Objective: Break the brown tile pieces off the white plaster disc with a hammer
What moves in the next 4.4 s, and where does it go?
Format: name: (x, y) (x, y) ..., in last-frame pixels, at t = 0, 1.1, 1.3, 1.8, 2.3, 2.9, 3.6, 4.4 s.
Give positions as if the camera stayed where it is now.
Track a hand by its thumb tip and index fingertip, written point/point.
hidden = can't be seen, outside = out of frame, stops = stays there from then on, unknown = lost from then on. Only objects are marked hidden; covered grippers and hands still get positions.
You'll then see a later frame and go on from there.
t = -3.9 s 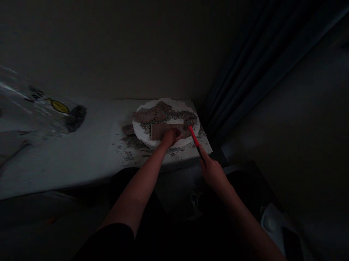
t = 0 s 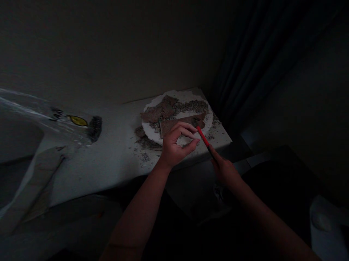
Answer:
claw hammer with red and black handle: (207, 143) (207, 144) (207, 144) (207, 143) (206, 141) (211, 140) (216, 138) (216, 138)
left hand: (198, 141)/(194, 140) (160, 147)/(160, 148) (158, 156)/(158, 156) (154, 157)/(155, 155) (179, 138)/(181, 136) (188, 129)/(190, 127) (194, 125)/(192, 128) (195, 126)/(193, 129)
right hand: (212, 161)/(210, 146) (213, 162)/(210, 145) (213, 162)/(210, 146) (213, 160)/(211, 145) (214, 160)/(211, 145) (218, 159)/(217, 145) (222, 159)/(221, 144) (222, 158)/(221, 144)

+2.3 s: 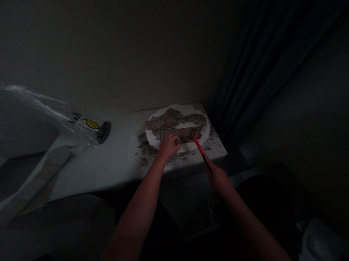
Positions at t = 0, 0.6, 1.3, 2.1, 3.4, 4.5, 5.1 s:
claw hammer with red and black handle: (201, 150) (206, 149) (210, 148) (210, 148) (207, 141) (204, 146) (205, 141)
left hand: (177, 145)/(179, 143) (186, 138)/(188, 136) (192, 134)/(190, 137) (192, 136)/(191, 138) (193, 137)/(191, 138) (191, 144)/(189, 131) (191, 139)/(190, 138)
right hand: (208, 169)/(205, 154) (211, 168)/(211, 154) (214, 168)/(215, 154) (215, 167)/(215, 153) (213, 163)/(212, 148) (211, 164)/(209, 149) (211, 162)/(210, 145)

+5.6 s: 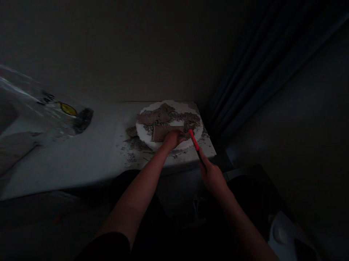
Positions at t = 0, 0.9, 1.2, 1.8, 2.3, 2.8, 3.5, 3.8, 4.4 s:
left hand: (185, 140)/(184, 135) (187, 147)/(184, 136) (187, 147)/(184, 136) (188, 148)/(184, 136) (187, 139)/(184, 136) (183, 143)/(180, 133) (168, 142)/(166, 135) (149, 157)/(146, 156) (149, 155)/(151, 152)

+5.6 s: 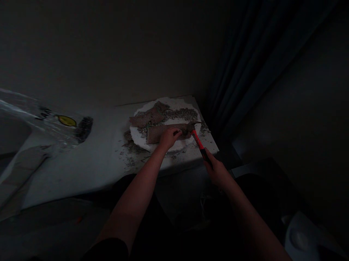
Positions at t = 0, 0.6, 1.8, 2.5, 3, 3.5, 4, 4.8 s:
claw hammer with red and black handle: (200, 145) (200, 145) (200, 145) (195, 146) (197, 141) (195, 146) (195, 145) (193, 148)
left hand: (182, 132)/(181, 134) (182, 133)/(181, 135) (182, 134)/(181, 136) (183, 135)/(182, 137) (184, 136)/(182, 132) (184, 137)/(182, 130) (184, 137)/(182, 130) (180, 144)/(180, 131)

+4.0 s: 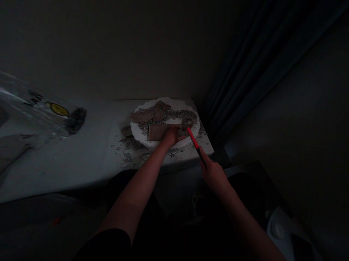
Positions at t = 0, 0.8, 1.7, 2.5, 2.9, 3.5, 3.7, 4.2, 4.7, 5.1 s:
claw hammer with red and black handle: (196, 144) (193, 147) (199, 149) (198, 151) (198, 151) (198, 151) (199, 152) (197, 149) (201, 149) (201, 149)
left hand: (184, 136)/(182, 130) (180, 143)/(180, 131) (181, 147)/(181, 137) (144, 146)/(142, 145) (141, 162)/(144, 161) (140, 160)/(142, 155) (146, 156)/(147, 154) (162, 137)/(162, 139) (176, 134)/(175, 136) (183, 134)/(183, 133)
right hand: (201, 163)/(200, 147) (200, 164)/(200, 149) (205, 167)/(204, 153) (204, 169)/(203, 156) (204, 169)/(204, 156) (203, 168)/(204, 157) (203, 169)/(204, 157) (203, 169)/(203, 156) (205, 168)/(206, 155) (206, 167)/(206, 155)

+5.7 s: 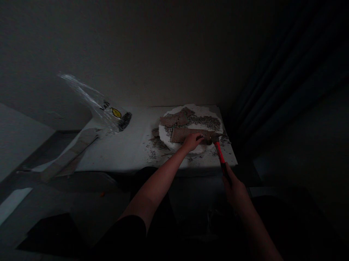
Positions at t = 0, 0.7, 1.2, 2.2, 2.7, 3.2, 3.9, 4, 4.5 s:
left hand: (204, 138)/(205, 138) (205, 139)/(204, 140) (205, 140)/(203, 140) (205, 141)/(204, 141) (206, 144)/(204, 137) (206, 143)/(202, 129) (198, 145)/(197, 135) (191, 141)/(189, 133) (167, 156)/(167, 153)
right hand: (224, 177)/(226, 164) (224, 177)/(226, 164) (227, 175)/(228, 159) (222, 172)/(223, 156) (222, 172)/(223, 155) (221, 173)/(221, 157) (220, 173)/(220, 158) (222, 173)/(223, 158) (222, 174)/(225, 159)

